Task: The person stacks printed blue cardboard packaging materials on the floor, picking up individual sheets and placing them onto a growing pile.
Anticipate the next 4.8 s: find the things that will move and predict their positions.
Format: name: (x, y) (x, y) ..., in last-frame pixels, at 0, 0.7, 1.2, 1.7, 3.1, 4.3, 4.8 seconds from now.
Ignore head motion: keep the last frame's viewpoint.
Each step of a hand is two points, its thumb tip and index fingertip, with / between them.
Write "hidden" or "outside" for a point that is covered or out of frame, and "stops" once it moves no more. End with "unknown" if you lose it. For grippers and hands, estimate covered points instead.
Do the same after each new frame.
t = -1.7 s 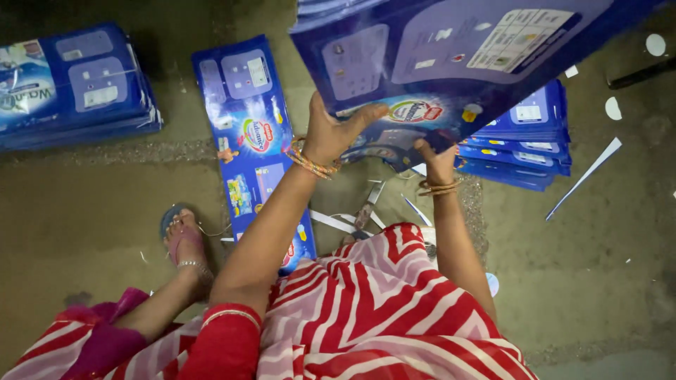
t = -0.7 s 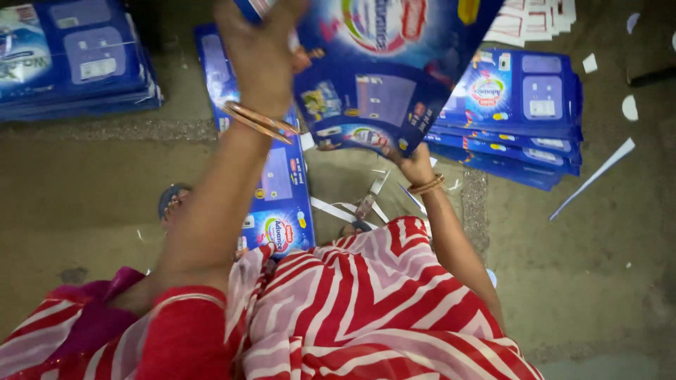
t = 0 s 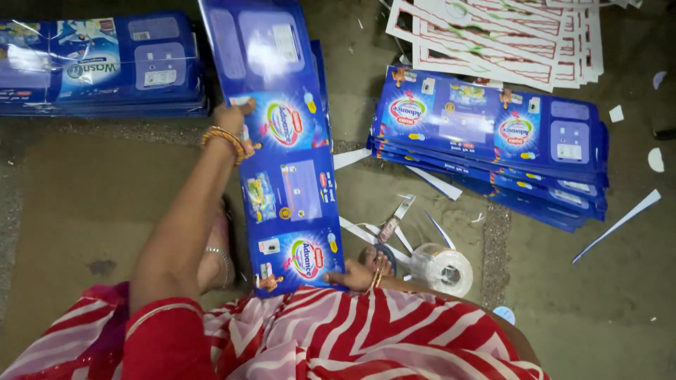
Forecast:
bundle of blue printed packaging sheets: (283, 156) (301, 164) (296, 155) (307, 166) (299, 163) (302, 159) (304, 159)
left hand: (255, 100)/(249, 104) (284, 115)/(269, 113) (265, 222)/(246, 207) (286, 265)/(269, 252) (279, 278)/(278, 281) (277, 264)/(273, 251) (280, 256)/(273, 257)
right hand: (324, 278)/(326, 280) (327, 271)/(332, 275) (333, 273)/(342, 273) (330, 262)/(339, 249) (322, 261)/(318, 240) (333, 239)/(337, 225) (338, 251)/(351, 245)

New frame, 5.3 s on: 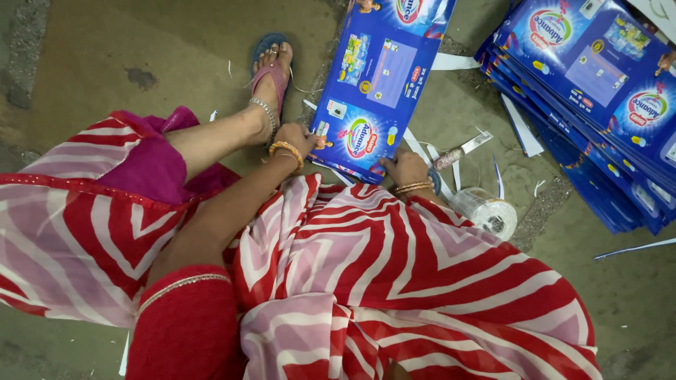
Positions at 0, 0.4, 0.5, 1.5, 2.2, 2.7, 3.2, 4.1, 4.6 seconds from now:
bundle of blue printed packaging sheets: (391, 35) (389, 32) (387, 31) (416, 42) (394, 42) (391, 36) (395, 25) (385, 36) (388, 37)
left hand: (321, 138)/(307, 138) (306, 126)/(299, 131) (310, 128)/(303, 130) (351, 162)/(364, 141) (363, 179)/(366, 173) (366, 178)/(369, 171) (349, 80)/(327, 40) (370, 3)/outside (379, 9)/outside
right hand: (378, 161)/(394, 163) (378, 159)/(395, 163) (377, 160)/(393, 168) (378, 164)/(370, 139) (380, 157)/(374, 145) (381, 155)/(373, 143) (387, 137)/(387, 111) (402, 69)/(425, 53) (407, 62)/(429, 49)

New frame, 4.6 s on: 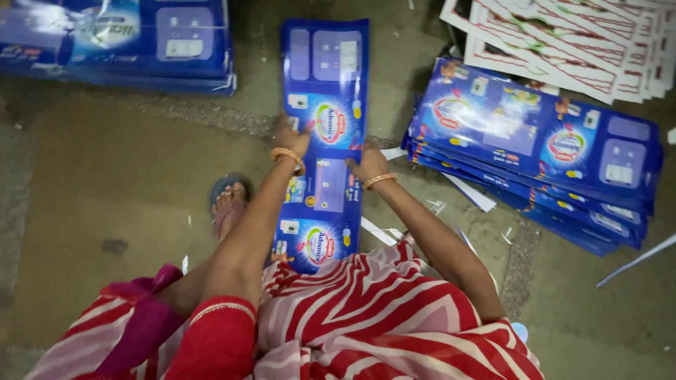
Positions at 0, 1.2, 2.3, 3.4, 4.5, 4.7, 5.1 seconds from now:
bundle of blue printed packaging sheets: (322, 151) (311, 140) hidden hidden hidden hidden hidden
bundle of blue printed packaging sheets: hidden (525, 120) (490, 169) (486, 169) stops
blue printed packaging sheet: hidden hidden (318, 126) (327, 141) (313, 137) (313, 136) (305, 133)
left hand: (312, 128)/(282, 111) (420, 103)/(413, 113) (366, 157)/(381, 162) (302, 133)/(300, 132) (339, 148)/(334, 115) (362, 152)/(360, 113) (340, 142)/(329, 108)
right hand: (347, 161)/(361, 145) (402, 217)/(405, 201) (473, 194)/(471, 192) (475, 199)/(477, 196) (483, 197)/(480, 195) stops

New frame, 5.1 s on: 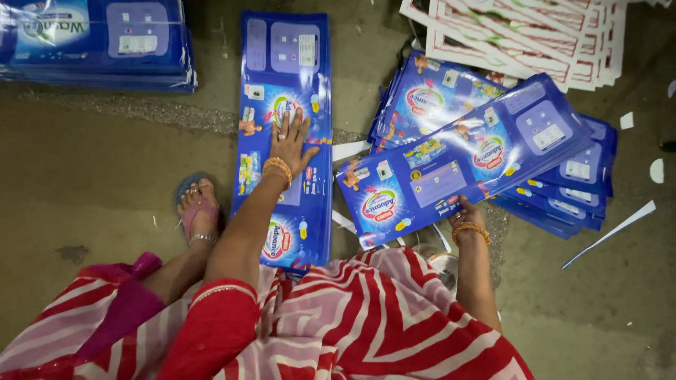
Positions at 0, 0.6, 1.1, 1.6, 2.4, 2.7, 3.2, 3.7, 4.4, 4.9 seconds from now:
bundle of blue printed packaging sheets: (461, 166) (460, 164) (462, 160) (465, 161) (470, 173) (470, 177) (547, 170) (512, 164) (474, 206) (469, 249)
left hand: (318, 149)/(306, 116) (311, 142)/(281, 116) (278, 143)/(235, 139) (345, 197)/(311, 156) (408, 179)/(393, 177) (419, 179)/(413, 165) (467, 174)/(467, 143) (484, 156)/(477, 132) (498, 179)/(480, 107) (497, 227)/(514, 145)
right hand: (461, 196)/(461, 195) (462, 194)/(462, 193) (461, 191)/(461, 191) (466, 188)/(465, 188) (481, 188)/(477, 188) (481, 189)/(484, 190) (570, 201)/(578, 199) (526, 168)/(532, 166) (594, 183)/(635, 157) (608, 210)/outside

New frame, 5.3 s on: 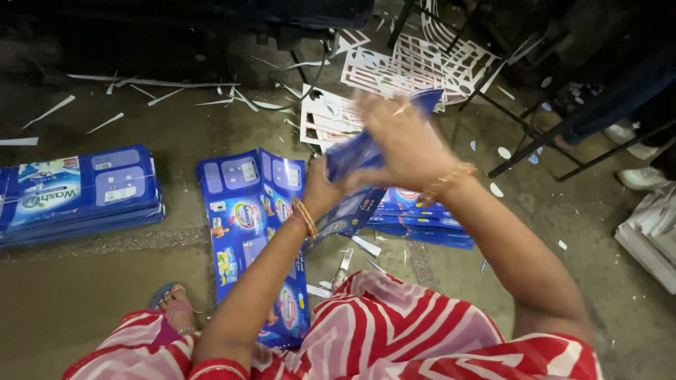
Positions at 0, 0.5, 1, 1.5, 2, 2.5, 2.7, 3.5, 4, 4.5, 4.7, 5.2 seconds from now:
bundle of blue printed packaging sheets: (359, 190) (366, 192) (360, 192) (358, 184) (358, 182) (351, 182) (349, 184) (363, 167) (361, 172) (360, 174) (359, 172) (356, 170)
blue printed packaging sheet: (285, 227) (285, 227) (285, 227) (285, 227) (285, 227) (285, 227) (285, 227) (294, 225) (279, 230) (251, 240) (250, 241) (246, 237)
left hand: (361, 171)/(354, 151) (357, 173)/(351, 160) (362, 176)/(349, 161) (348, 169)/(342, 158) (346, 168)/(339, 155) (340, 166)/(333, 156) (335, 165)/(328, 159) (277, 227)/(243, 227) (264, 248)/(260, 249) (231, 268)/(224, 266) (229, 271)/(214, 264) (292, 226)/(266, 206)
right hand: (353, 169)/(375, 78) (330, 189)/(317, 102) (337, 179)/(322, 87) (386, 117)/(384, 113) (398, 102)/(384, 98) (398, 116)/(427, 42) (405, 124)/(409, 107) (394, 131)/(400, 122) (391, 135)/(398, 126) (387, 136)/(393, 133) (389, 134)/(396, 127) (385, 132)/(389, 127)

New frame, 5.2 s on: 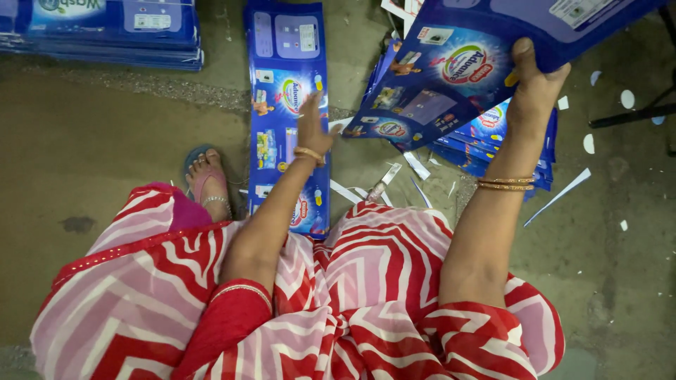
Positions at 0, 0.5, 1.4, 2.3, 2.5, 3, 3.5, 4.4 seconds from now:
bundle of blue printed packaging sheets: (449, 84) (467, 80) (521, 36) (555, 30) (550, 32) (549, 38) (556, 54) (534, 36)
white paper trim strip: hidden hidden hidden (316, 24) (321, 50) (324, 76) (220, 47) (147, 178)
left hand: (339, 124)/(317, 91) (415, 103)/(398, 82) (395, 102)/(391, 90) (321, 34)/(317, 44) (314, 28)/(310, 35) (327, 48)/(341, 47) outside/(235, 12) (394, 60)/(390, 16)
right hand: (521, 40)/(527, 34) (511, 76)/(521, 69) (596, 23)/(577, 18) (599, 62)/(580, 38) (603, 67)/(584, 40) (612, 68)/(589, 43) (617, 85)/(594, 60) (619, 47)/(603, 14)

